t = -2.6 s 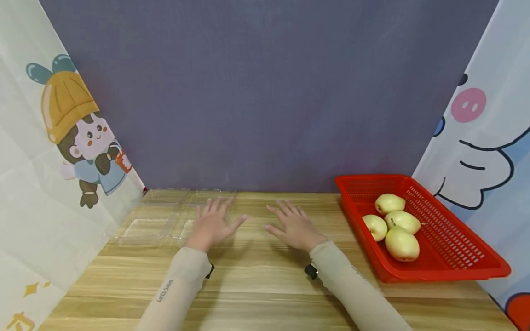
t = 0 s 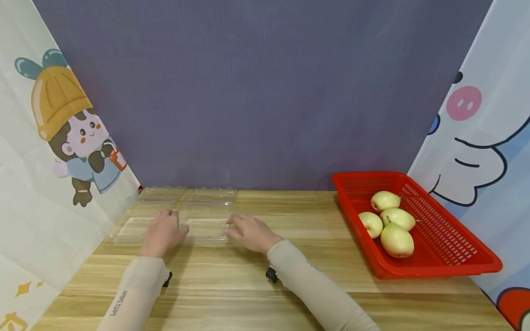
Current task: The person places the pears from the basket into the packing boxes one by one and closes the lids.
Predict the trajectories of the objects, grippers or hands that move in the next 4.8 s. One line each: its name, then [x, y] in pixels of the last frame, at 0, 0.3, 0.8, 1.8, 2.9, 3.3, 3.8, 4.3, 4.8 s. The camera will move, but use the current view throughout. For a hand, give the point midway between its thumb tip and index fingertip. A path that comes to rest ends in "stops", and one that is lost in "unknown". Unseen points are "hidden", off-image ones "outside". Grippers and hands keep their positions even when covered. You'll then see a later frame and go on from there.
clear plastic clamshell box: [206, 217] [209, 217] [214, 217] [227, 218] [247, 218] [254, 218] [261, 218] stops
left hand: [182, 222] [183, 223] [185, 223] [199, 221] [219, 220] [228, 220] [236, 219] stops
right hand: [226, 229] [230, 228] [236, 226] [252, 220] [272, 220] [280, 221] [288, 221] [292, 222] [294, 222]

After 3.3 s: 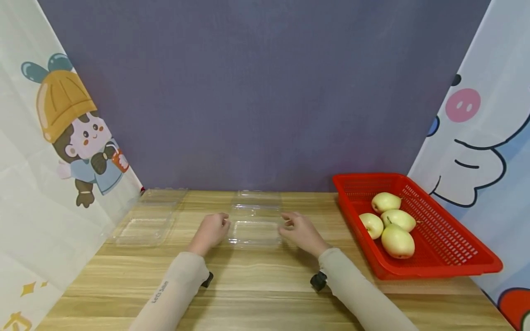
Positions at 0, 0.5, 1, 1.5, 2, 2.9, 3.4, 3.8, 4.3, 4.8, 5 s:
clear plastic clamshell box: [256, 219] [263, 219] [267, 219] stops
left hand: [230, 221] [238, 221] stops
right hand: [281, 222] [289, 222] [294, 223] [295, 223] [295, 222] [296, 217] [300, 213] [315, 209] [340, 204] [364, 204] [372, 206]

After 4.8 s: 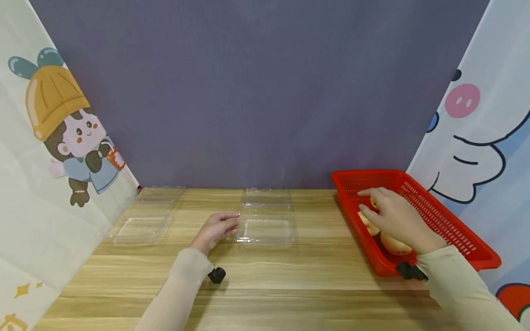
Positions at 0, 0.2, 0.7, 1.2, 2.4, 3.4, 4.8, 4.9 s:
yellow pear: [397, 242] [397, 242] [397, 242] [397, 242] [400, 243] [402, 245] [386, 213] [384, 211]
right hand: [363, 202] [371, 203] [386, 211] [387, 223] [394, 239] [396, 243] [383, 214] [383, 212]

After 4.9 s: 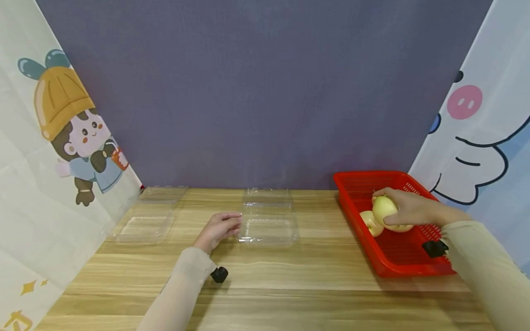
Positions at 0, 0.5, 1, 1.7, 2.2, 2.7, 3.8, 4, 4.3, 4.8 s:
yellow pear: [385, 211] [378, 205] [365, 202] [341, 201] [325, 202] [308, 204] [278, 214] [273, 217] [266, 220] [258, 222]
right hand: [384, 212] [374, 205] [363, 202] [340, 201] [323, 202] [307, 204] [276, 214] [271, 217] [263, 219] [255, 221]

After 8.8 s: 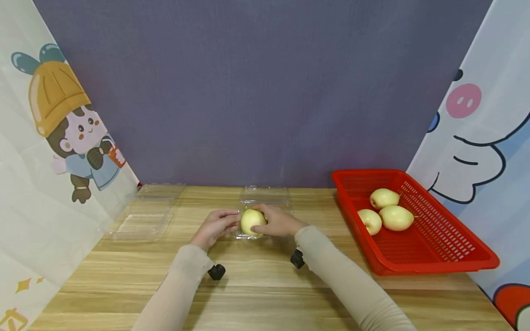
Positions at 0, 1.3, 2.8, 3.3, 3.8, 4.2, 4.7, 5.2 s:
right hand: [253, 219] [255, 211] [309, 194] [337, 190] [354, 191] [362, 198] [364, 206] [365, 217]

